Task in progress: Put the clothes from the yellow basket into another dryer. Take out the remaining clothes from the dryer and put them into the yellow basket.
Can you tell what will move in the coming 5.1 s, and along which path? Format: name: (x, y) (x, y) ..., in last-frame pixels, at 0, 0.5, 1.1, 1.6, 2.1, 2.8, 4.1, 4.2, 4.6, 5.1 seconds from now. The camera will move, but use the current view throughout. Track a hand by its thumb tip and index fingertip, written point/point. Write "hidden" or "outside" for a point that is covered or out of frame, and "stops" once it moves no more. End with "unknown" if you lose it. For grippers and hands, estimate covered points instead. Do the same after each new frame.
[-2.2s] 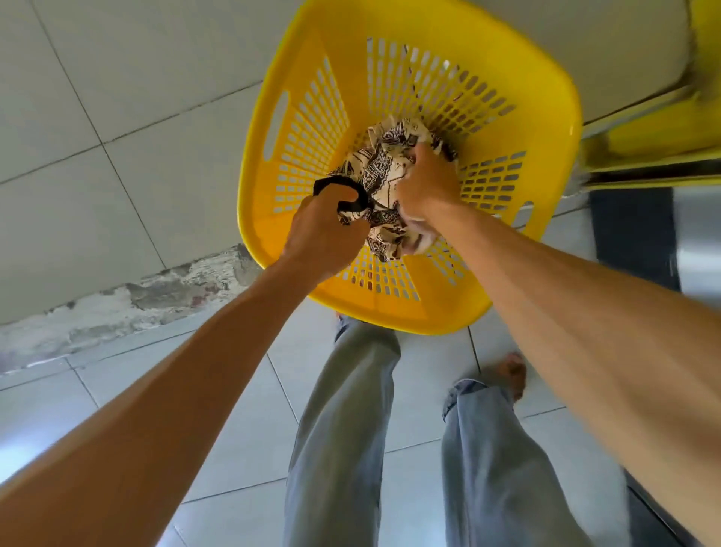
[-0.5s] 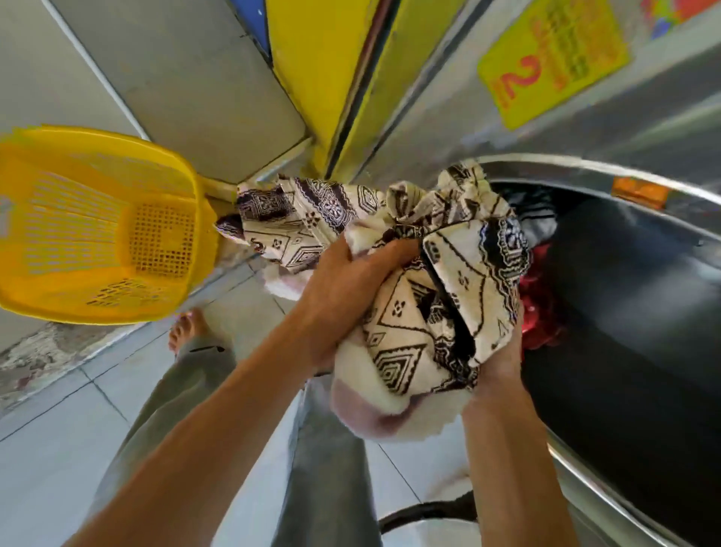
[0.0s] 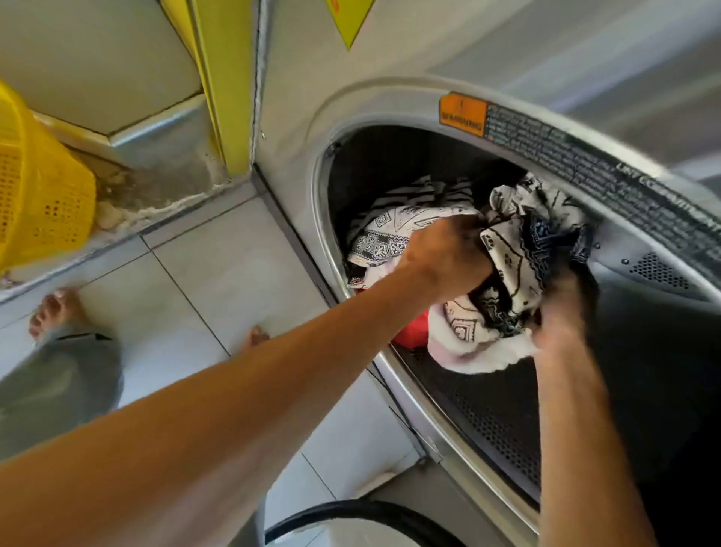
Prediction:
yellow plastic laundry basket: (36, 192) (36, 192) (36, 192) outside outside outside hidden hidden hidden hidden
bundle of patterned and striped clothes: (490, 276) (395, 229) stops
left hand: (480, 249)/(495, 225) (295, 235)/(311, 197) outside outside outside unknown
right hand: (536, 263)/(521, 274) (388, 218)/(386, 209) outside/(0, 196) outside outside unknown

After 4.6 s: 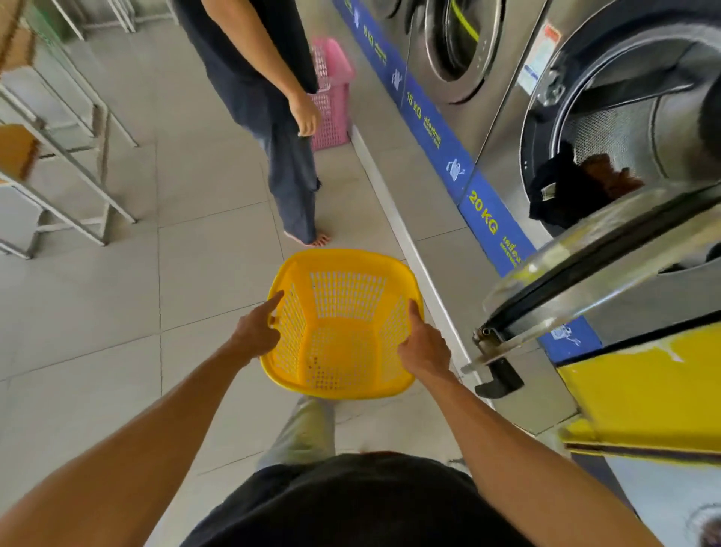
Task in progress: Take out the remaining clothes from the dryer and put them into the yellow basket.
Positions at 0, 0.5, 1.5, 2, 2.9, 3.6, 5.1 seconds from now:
yellow plastic laundry basket: (342, 325) (381, 229) (484, 187) (492, 207) (496, 220) (503, 194) (503, 194)
black garment with patterned band: (566, 192) (566, 192) (566, 192) (566, 192) (566, 192) (565, 184) (520, 153)
left hand: (274, 335)/(282, 289) (331, 233)/(343, 204) (445, 171)/(465, 172) (463, 188)/(477, 194) (471, 211)/(486, 207) (533, 178)/(534, 173) (546, 170)/(560, 160)
right hand: (409, 339)/(415, 296) (432, 262)/(450, 232) (500, 237)/(528, 228) (492, 250)/(519, 250) (511, 270)/(529, 265) (561, 198)/(579, 188) (577, 180)/(588, 173)

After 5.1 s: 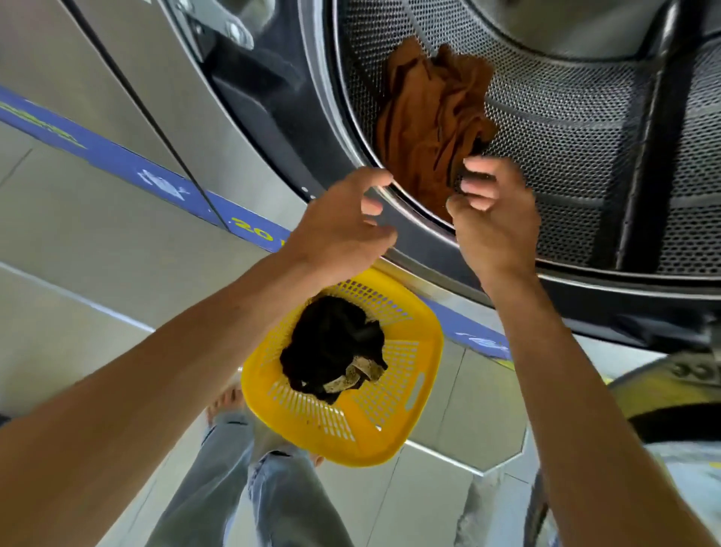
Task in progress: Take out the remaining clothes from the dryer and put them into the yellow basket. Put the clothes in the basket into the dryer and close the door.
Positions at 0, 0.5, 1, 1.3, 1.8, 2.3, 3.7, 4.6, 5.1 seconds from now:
yellow plastic laundry basket: (344, 367) (344, 367) (344, 367) (344, 367) (344, 367) (344, 367) outside outside outside
orange garment: (434, 118) (433, 123) (440, 184) (428, 227) (397, 235) (344, 351) (425, 471) stops
left hand: (387, 229)/(393, 174) (363, 229)/(386, 163) (403, 217)/(414, 214) (400, 286)/(421, 248) (352, 328)/(360, 308) (355, 349)/(353, 346) outside/(250, 471) outside outside
right hand: (453, 200)/(460, 168) (430, 178)/(439, 175) (428, 277)/(409, 278) (475, 318)/(476, 275) (420, 225)/(433, 183) (345, 388)/(357, 358) outside outside outside

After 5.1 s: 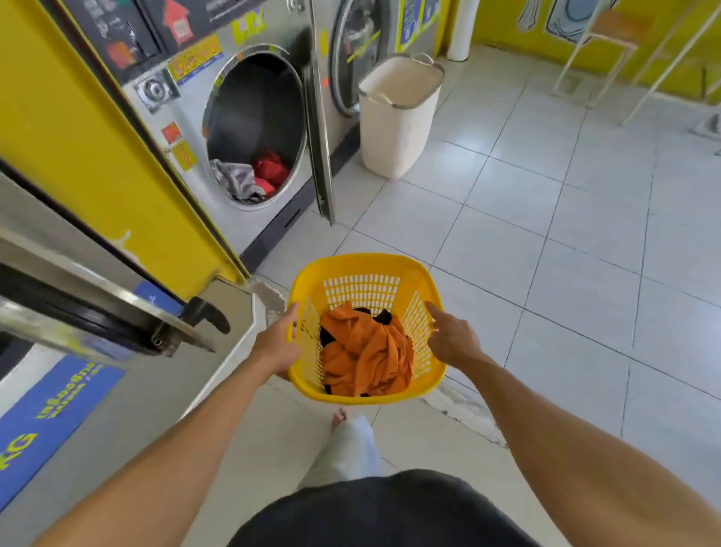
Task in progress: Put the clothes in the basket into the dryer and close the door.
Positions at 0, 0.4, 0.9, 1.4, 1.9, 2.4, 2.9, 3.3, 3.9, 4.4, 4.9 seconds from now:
yellow plastic laundry basket: (365, 328) (321, 267) (274, 238) (259, 250) (275, 282) (286, 308) (289, 318) stops
orange garment: (365, 353) (365, 353) (365, 353) (365, 353) (365, 353) (365, 353) (365, 353) (306, 337) (294, 315) (320, 324) (289, 309)
left hand: (293, 346)/(298, 299) (264, 306)/(261, 269) (244, 284)/(223, 262) (259, 282)/(230, 284) (287, 308)/(261, 315) (302, 331)/(280, 339) (296, 313)/(284, 315) (295, 308)/(290, 316) (268, 284)/(274, 284) (288, 288)/(283, 280) (256, 271)/(249, 277)
right hand: (435, 337)/(426, 300) (380, 257)/(363, 234) (312, 208)/(294, 202) (277, 212)/(262, 220) (278, 245)/(267, 255) (291, 272)/(276, 280) (298, 306)/(275, 316) (296, 303)/(297, 308) (278, 260)/(274, 266) (261, 264)/(260, 271) (252, 251)/(259, 266)

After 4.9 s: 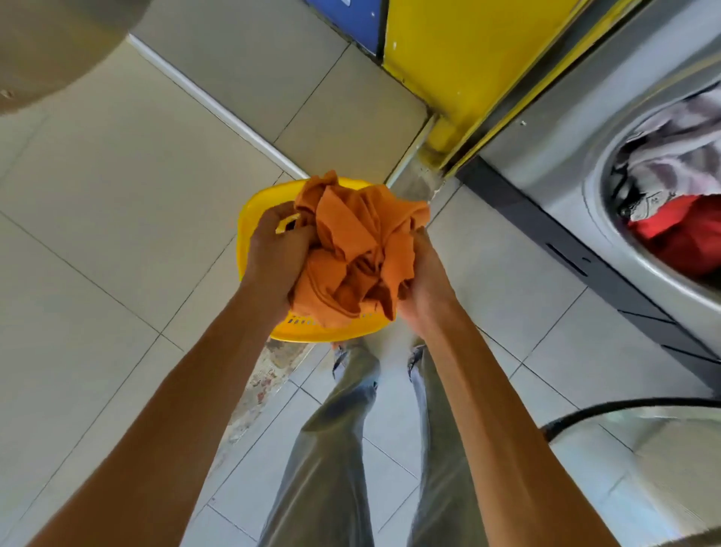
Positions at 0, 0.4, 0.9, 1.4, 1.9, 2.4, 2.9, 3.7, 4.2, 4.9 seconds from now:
black garment with patterned band: (298, 240) (298, 240) (298, 240) (298, 240) (298, 240) (298, 240) (304, 267) (366, 276) (588, 249) outside
orange garment: (356, 250) (520, 229) outside outside stops
left hand: (320, 229)/(315, 207) (577, 199)/(576, 195) outside (608, 196)/(655, 177) (357, 253)/(359, 239) (299, 278)/(302, 262) (300, 271)/(301, 265) (364, 321)/(394, 270) (684, 277)/(696, 225) outside
right hand: (379, 219)/(375, 224) (567, 218)/(550, 207) outside outside (417, 265)/(399, 245) (339, 267)/(310, 230) (332, 255)/(322, 245) (388, 309)/(371, 249) (707, 235)/(719, 236) outside

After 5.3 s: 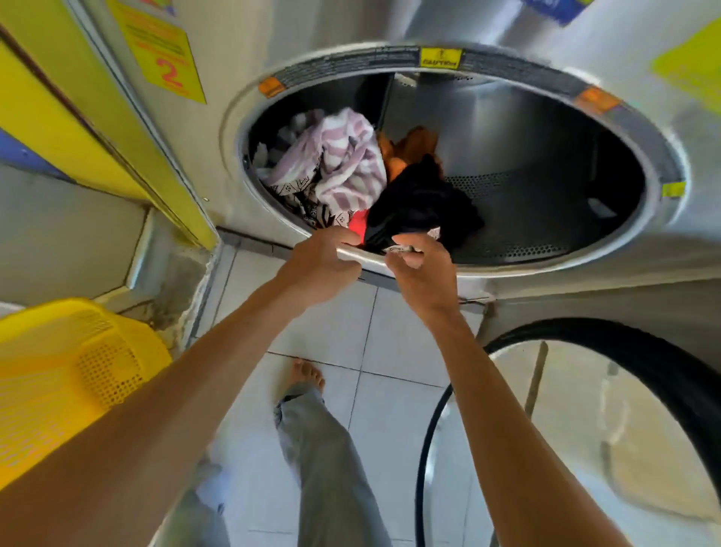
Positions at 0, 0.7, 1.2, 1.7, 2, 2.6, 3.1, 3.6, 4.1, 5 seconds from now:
round glass dryer door: (580, 451) (580, 451) outside (482, 516) (479, 442) (447, 271) (444, 219) (447, 205) (450, 200) (444, 205)
left hand: (353, 264)/(361, 235) outside outside outside outside (311, 278)/(305, 180) (311, 194)/(297, 119) (342, 184)/(304, 83) (336, 177)/(311, 68) (276, 177)/(308, 71)
right hand: (390, 255)/(393, 239) outside outside outside outside/(588, 516) (488, 239)/(507, 226) (425, 110)/(408, 140) (411, 68)/(415, 133) (407, 67)/(422, 124) (411, 74)/(422, 122)

